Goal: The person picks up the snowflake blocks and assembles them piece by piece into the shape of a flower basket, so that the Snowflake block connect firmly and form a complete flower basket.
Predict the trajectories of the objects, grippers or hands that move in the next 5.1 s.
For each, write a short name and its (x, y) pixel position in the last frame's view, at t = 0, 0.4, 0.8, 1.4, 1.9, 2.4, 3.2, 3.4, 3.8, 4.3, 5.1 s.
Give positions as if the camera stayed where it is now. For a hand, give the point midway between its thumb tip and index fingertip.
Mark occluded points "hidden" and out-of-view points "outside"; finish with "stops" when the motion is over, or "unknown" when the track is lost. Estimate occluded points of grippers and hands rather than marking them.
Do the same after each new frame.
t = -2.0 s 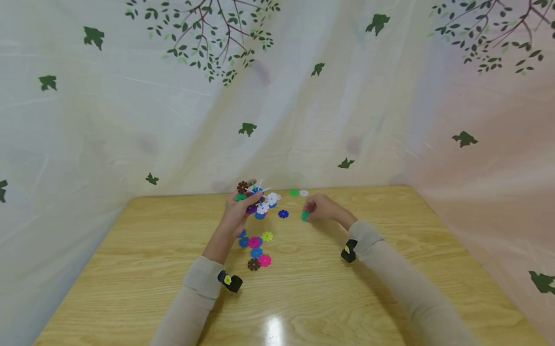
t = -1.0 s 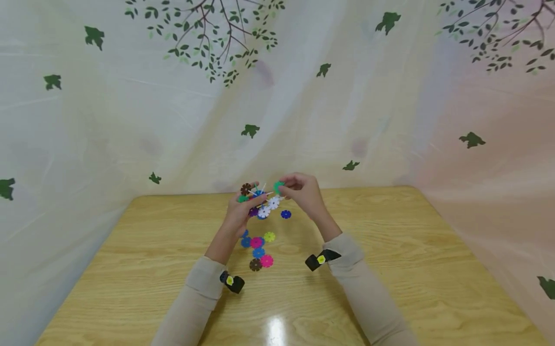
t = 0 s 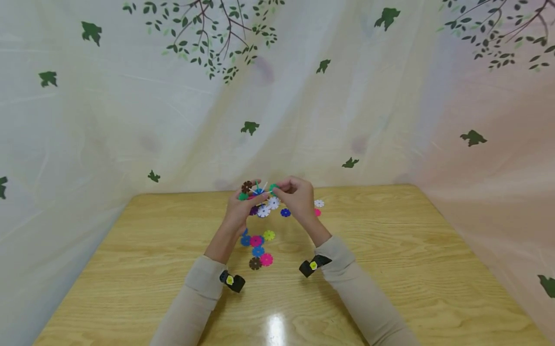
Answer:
green snowflake block: (273, 188) (274, 187) (272, 189) (269, 193) (272, 196) (274, 199) (275, 200) (275, 200) (275, 201) stops
pink snowflake block: (317, 212) (317, 212) (317, 212) (317, 212) (317, 212) (314, 212) (302, 211) (292, 200) (280, 186) (275, 188) (275, 192)
right hand: (276, 188) (277, 186) (275, 188) (272, 196) (304, 207) (315, 213) (303, 207) (292, 196) (281, 183) (276, 186) (275, 190)

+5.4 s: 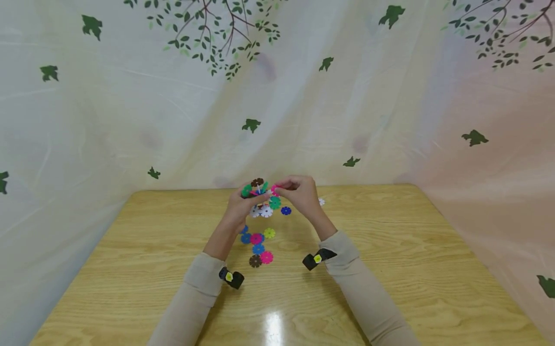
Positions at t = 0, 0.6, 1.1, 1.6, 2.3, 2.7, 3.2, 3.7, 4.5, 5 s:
pink snowflake block: (275, 190) (273, 190) (275, 190) (271, 189) (273, 190) (275, 193) (278, 198) stops
dark blue snowflake block: (286, 210) (286, 210) (286, 210) (286, 210) (284, 210) (287, 214) (287, 210) (284, 185) (281, 186) (279, 188)
right hand: (275, 188) (274, 188) (276, 187) (280, 185) (286, 209) (288, 215) (287, 208) (285, 183) (281, 183) (279, 186)

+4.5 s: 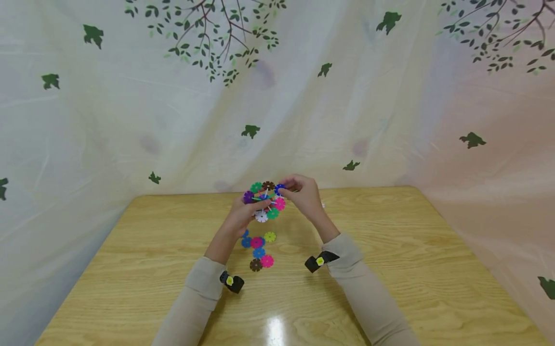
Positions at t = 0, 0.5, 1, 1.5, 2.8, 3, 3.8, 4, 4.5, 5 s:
dark blue snowflake block: (279, 189) (277, 192) (276, 191) (277, 193) (276, 190) (276, 191) (275, 186) (278, 186) (275, 199) (273, 211)
left hand: (270, 197) (268, 196) (267, 196) (268, 195) (266, 194) (267, 195) (268, 198) (269, 196) (266, 184) (266, 187)
right hand: (280, 187) (278, 190) (278, 190) (280, 192) (276, 190) (276, 190) (269, 209) (271, 208) (279, 198) (281, 191)

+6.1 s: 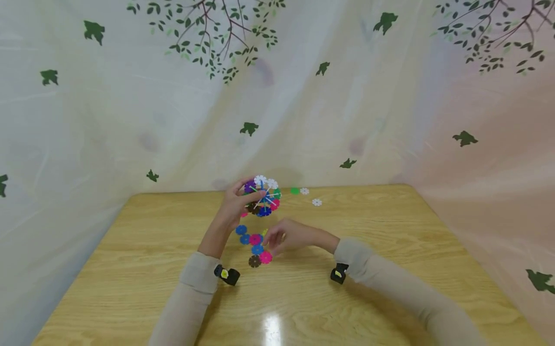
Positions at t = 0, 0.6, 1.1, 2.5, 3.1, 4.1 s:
pink snowflake block: (274, 205) (272, 205) (273, 205) (276, 215) (272, 216) (270, 205)
pink snowflake block: (265, 258) (270, 257) (284, 220) (274, 184) (269, 191) (257, 186)
right hand: (269, 250) (270, 259) (283, 218) (275, 181) (271, 187) (275, 194)

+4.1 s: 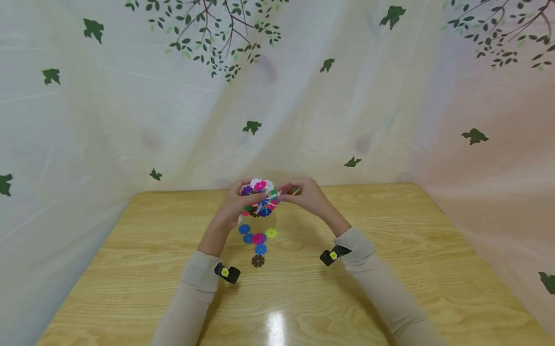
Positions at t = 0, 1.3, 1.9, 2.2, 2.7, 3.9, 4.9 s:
pink snowflake block: (273, 206) (269, 191) (274, 195) (277, 199) (279, 200) (275, 206) (282, 209)
dark blue snowflake block: (266, 211) (266, 202) (269, 205) (271, 208) (272, 210) (269, 216) (278, 219)
pink snowflake block: (260, 186) (244, 178) (250, 180) (254, 182) (258, 185) (260, 189) (261, 194)
yellow snowflake block: (271, 233) (279, 235) (290, 202) (285, 181) (275, 180) (270, 188) (270, 191)
left hand: (261, 188) (250, 180) (258, 181) (263, 183) (266, 186) (267, 189) (270, 194)
right hand: (279, 195) (279, 237) (289, 201) (285, 178) (276, 176) (272, 185) (270, 188)

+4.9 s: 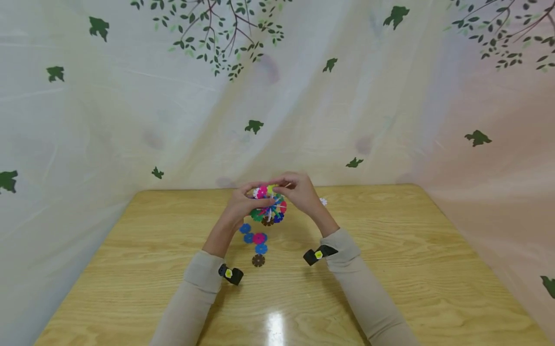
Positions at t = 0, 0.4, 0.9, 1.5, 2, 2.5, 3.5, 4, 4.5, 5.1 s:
multicolored snowflake block assembly: (267, 205) (262, 199) (253, 193) (255, 196) (262, 202) (268, 208) (270, 209) stops
pink snowflake block: (283, 208) (276, 199) (268, 188) (270, 191) (276, 198) (282, 203) (283, 207) (282, 208) (283, 209) hidden
dark blue snowflake block: (278, 217) (276, 208) (267, 199) (268, 202) (276, 209) (281, 214) (283, 216) (281, 218) (281, 219) hidden
pink snowflake block: (262, 192) (253, 190) (240, 183) (242, 185) (250, 192) (255, 198) (260, 202) (259, 200) (263, 201) hidden
yellow snowflake block: (271, 189) (263, 185) (250, 177) (253, 179) (258, 187) (264, 193) (269, 196) (268, 196) (273, 197) (260, 200)
brown snowflake block: (258, 260) (258, 260) (258, 260) (258, 260) (273, 249) (282, 192) (280, 196) (279, 196) (282, 197) (270, 197)
left hand: (272, 192) (266, 187) (254, 181) (256, 184) (262, 191) (268, 198) (273, 200) stops
right hand: (271, 186) (271, 186) (264, 232) (260, 263) (274, 247) (283, 191) (282, 193) (280, 195) (281, 196) (274, 202)

